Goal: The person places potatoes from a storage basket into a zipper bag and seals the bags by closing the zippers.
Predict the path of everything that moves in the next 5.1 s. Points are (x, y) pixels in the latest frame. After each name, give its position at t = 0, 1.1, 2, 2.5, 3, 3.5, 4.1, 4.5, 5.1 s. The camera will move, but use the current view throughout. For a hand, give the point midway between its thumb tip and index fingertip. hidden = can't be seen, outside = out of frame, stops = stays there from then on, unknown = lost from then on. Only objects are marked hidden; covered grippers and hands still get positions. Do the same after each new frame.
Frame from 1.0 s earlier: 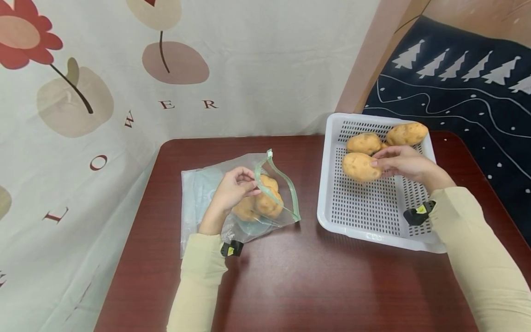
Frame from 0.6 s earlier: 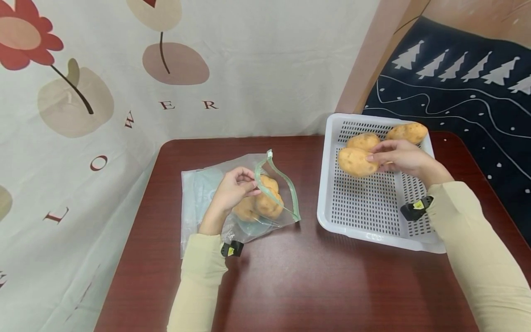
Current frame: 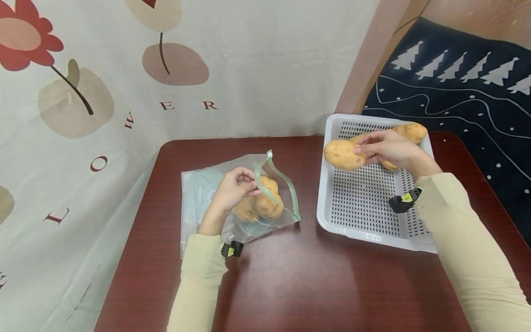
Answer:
smooth oval potato: (345, 155) (306, 167) (282, 178) (278, 179) (275, 179) (271, 178) (265, 179) (262, 180) (257, 182)
right hand: (348, 148) (309, 161) (282, 172) (275, 173) (272, 170) (271, 170) (268, 173) (266, 174) (262, 176)

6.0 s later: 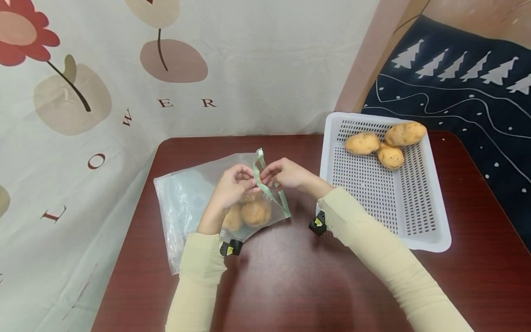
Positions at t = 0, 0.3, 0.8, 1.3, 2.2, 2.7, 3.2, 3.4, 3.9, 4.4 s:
right hand: (261, 180) (261, 180) (266, 177) (266, 180) (263, 184) (266, 185) (268, 184) (268, 181) (272, 163) (290, 151)

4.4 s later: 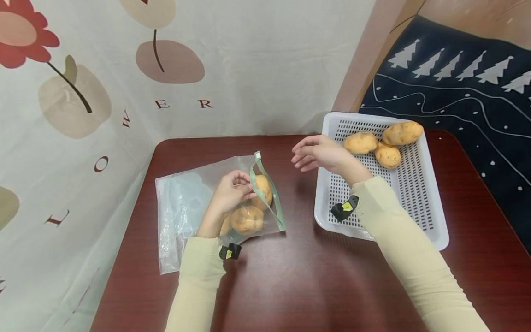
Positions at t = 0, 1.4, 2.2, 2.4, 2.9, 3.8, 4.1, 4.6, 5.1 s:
right hand: (288, 152) (353, 147) (386, 144) (395, 138) (414, 124) (417, 121) (417, 120) (415, 120) (407, 127)

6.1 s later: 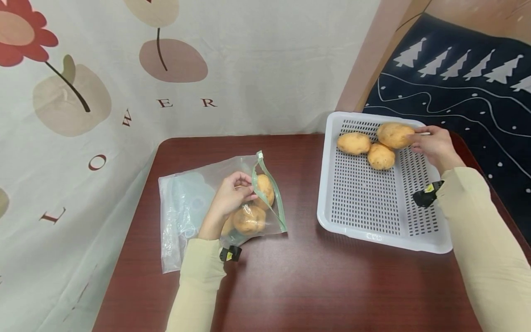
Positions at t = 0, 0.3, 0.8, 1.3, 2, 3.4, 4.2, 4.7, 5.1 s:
large lumpy potato: (396, 136) (395, 135) (395, 136) (396, 137) (389, 138) (341, 128) (313, 149) (296, 166) (288, 176)
right hand: (402, 133) (402, 133) (400, 132) (401, 132) (397, 129) (348, 120) (318, 140) (300, 156) (291, 166)

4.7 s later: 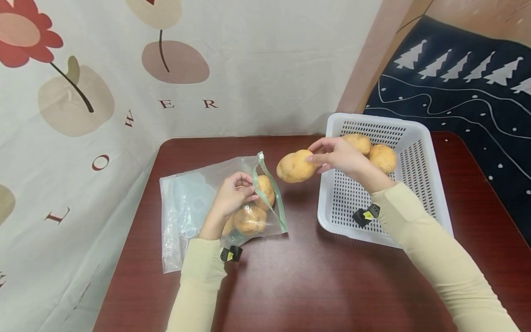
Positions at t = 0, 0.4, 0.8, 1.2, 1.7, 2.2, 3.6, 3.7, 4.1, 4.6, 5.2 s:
large lumpy potato: (297, 167) (289, 176) (284, 181) (282, 182) (278, 182) (275, 182) (268, 181) (268, 181) (266, 181) (263, 182) (259, 183)
right hand: (301, 157) (292, 167) (286, 171) (284, 173) (279, 174) (275, 175) (269, 174) (268, 173) (266, 174) (262, 175) (260, 176)

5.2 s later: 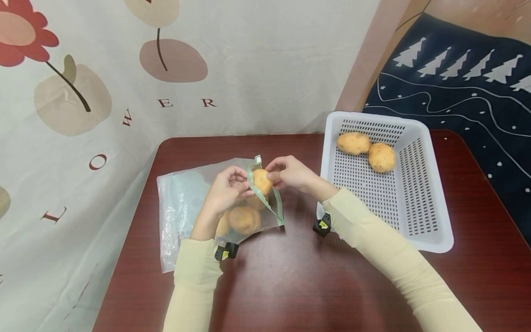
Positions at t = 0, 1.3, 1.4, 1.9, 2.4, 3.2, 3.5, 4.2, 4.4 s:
right hand: (258, 176) (252, 187) (253, 186) (254, 180) (259, 171) (281, 158) (295, 153) (321, 147) (331, 145)

